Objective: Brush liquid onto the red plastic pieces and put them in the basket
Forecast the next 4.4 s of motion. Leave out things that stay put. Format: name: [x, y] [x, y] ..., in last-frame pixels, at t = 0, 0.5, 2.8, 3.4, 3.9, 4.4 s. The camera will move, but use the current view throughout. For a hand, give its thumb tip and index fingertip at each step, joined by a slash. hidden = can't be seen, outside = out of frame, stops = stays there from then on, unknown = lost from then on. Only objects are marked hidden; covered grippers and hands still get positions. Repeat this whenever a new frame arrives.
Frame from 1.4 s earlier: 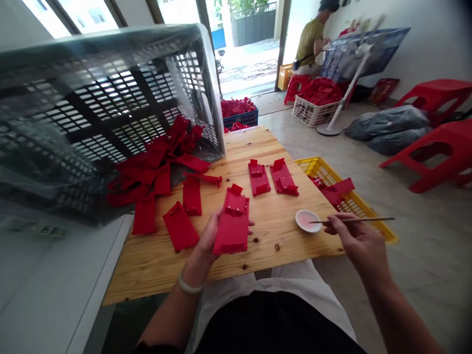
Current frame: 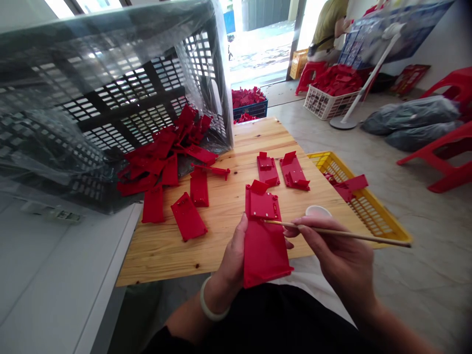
thin wooden brush: [337, 233] [338, 235] [345, 216] [349, 212] [369, 213] [351, 238]
red plastic piece: [265, 237] [265, 237] [284, 173] stops
red plastic piece: [212, 171] [212, 171] [227, 198] [248, 222] [256, 227] [271, 240]
left hand: [246, 210]/[280, 224] [246, 213]/[278, 228] [231, 194]/[238, 194] [238, 211]/[263, 218] [243, 210]/[271, 224] [255, 219]/[269, 214]
right hand: [300, 227]/[298, 221] [296, 229]/[294, 220] [329, 214]/[329, 217] [332, 210]/[334, 217] [341, 208]/[342, 213] [304, 231]/[300, 223]

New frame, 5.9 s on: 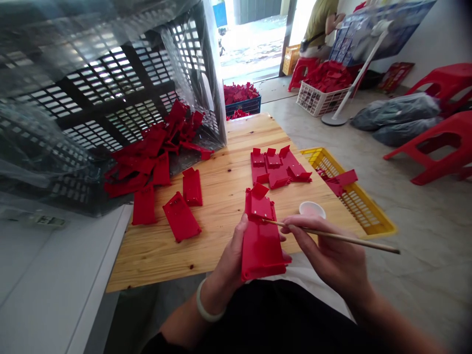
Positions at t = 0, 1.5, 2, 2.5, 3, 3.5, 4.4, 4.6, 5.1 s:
thin wooden brush: [330, 236] hidden hidden [343, 210] [345, 206] [375, 218] [323, 235] [325, 236] [321, 253]
red plastic piece: [261, 234] [302, 176] stops
red plastic piece: [181, 217] [181, 217] [184, 218] [169, 219] [218, 216] [246, 228] [253, 235] stops
left hand: [244, 215]/[276, 228] [224, 191]/[217, 177] [191, 209]/[169, 205] [172, 212]/[165, 201] [205, 197]/[224, 193] [231, 207]/[263, 215] [238, 209]/[265, 219] [240, 208]/[264, 219] [240, 209]/[243, 199]

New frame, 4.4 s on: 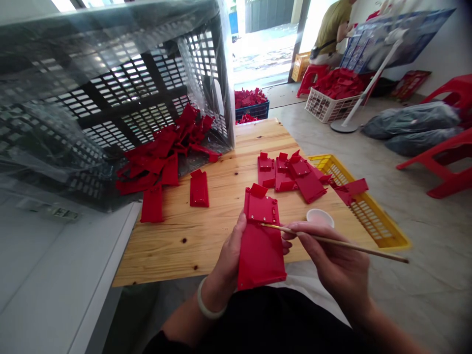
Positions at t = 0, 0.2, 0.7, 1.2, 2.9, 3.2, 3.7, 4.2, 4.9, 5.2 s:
thin wooden brush: [333, 243] [336, 243] [331, 261] [334, 266] [359, 223] [351, 223] [356, 220] [378, 226] [341, 246] [345, 232]
red plastic piece: [261, 239] [261, 239] [264, 239] [264, 238] [294, 171] stops
red plastic piece: [199, 189] [199, 189] [199, 189] [199, 189] hidden [225, 197] [247, 210] [260, 221] [265, 222] [265, 224]
left hand: [246, 212]/[272, 224] [248, 211]/[271, 223] [248, 211]/[251, 202] [247, 209]/[251, 201] unknown
right hand: [298, 234]/[293, 227] [297, 234]/[292, 225] [292, 242]/[283, 237] [293, 244]/[283, 239] [337, 216]/[335, 220] [333, 217]/[332, 222] [334, 216]/[334, 221] [346, 221]/[338, 216] [296, 238]/[289, 232] [302, 229]/[297, 225]

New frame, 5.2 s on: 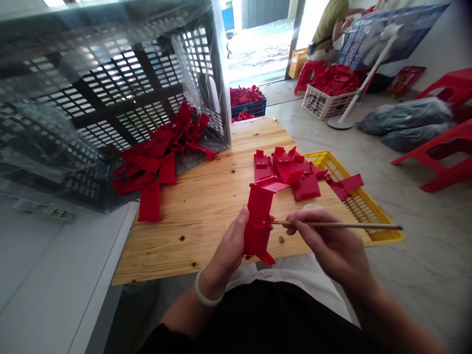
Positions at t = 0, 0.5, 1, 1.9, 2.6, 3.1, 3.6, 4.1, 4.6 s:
thin wooden brush: [336, 225] [329, 212] [320, 212] [361, 213] [360, 212] [359, 212] [342, 209] [347, 208] [374, 212]
red plastic piece: [260, 219] [260, 219] [259, 221] [264, 163] [258, 162] stops
red plastic piece: [150, 203] [150, 203] [150, 203] [150, 203] [173, 203] [193, 203] [241, 208] [243, 215] [250, 220]
left hand: [244, 204]/[268, 214] [244, 202]/[266, 210] [242, 200]/[269, 210] [264, 147]/[268, 154] unknown
right hand: [295, 223]/[290, 220] [297, 211]/[294, 213] [299, 210]/[296, 213] [343, 209]/[336, 207] unknown

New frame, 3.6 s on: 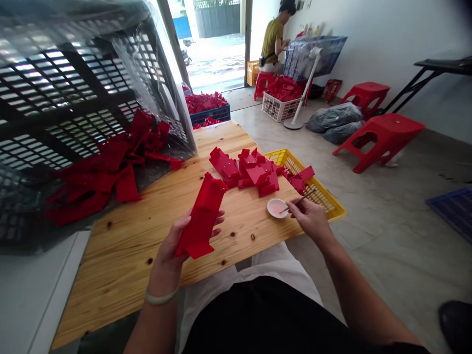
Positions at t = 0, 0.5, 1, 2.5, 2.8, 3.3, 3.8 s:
thin wooden brush: [297, 201] [301, 199] [315, 200] [283, 221] [282, 222] stops
red plastic piece: [201, 218] [205, 225] [212, 229] [224, 239] [226, 239] [222, 238] [226, 236]
left hand: [192, 214]/[213, 207] [194, 206]/[219, 207] [199, 210]/[231, 217] [211, 217]/[247, 226] [213, 217]/[247, 225] [213, 213]/[239, 222] [213, 215]/[235, 223]
right hand: [286, 201]/[288, 206] [286, 199]/[292, 208] [289, 200]/[288, 199] [256, 222]/[252, 217] [255, 224]/[250, 218] stops

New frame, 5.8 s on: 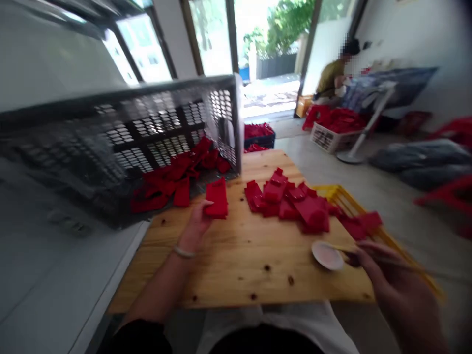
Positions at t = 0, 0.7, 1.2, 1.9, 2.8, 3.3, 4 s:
thin wooden brush: [372, 257] [367, 258] [368, 256] [394, 259] [332, 270] [334, 273] [336, 280]
red plastic piece: [216, 199] [254, 253] [254, 239] [257, 254] [265, 265] stops
left hand: [213, 199]/[216, 195] [246, 243]/[245, 235] [251, 250]/[250, 232] [242, 235]/[271, 244] [251, 242]/[280, 252] [253, 242]/[279, 252] [253, 238]/[281, 259]
right hand: [353, 251]/[356, 245] [345, 251]/[346, 256] [342, 249]/[343, 254] [352, 246]/[353, 248] [297, 262]/[294, 255] [297, 263]/[294, 256] [294, 268]/[288, 258]

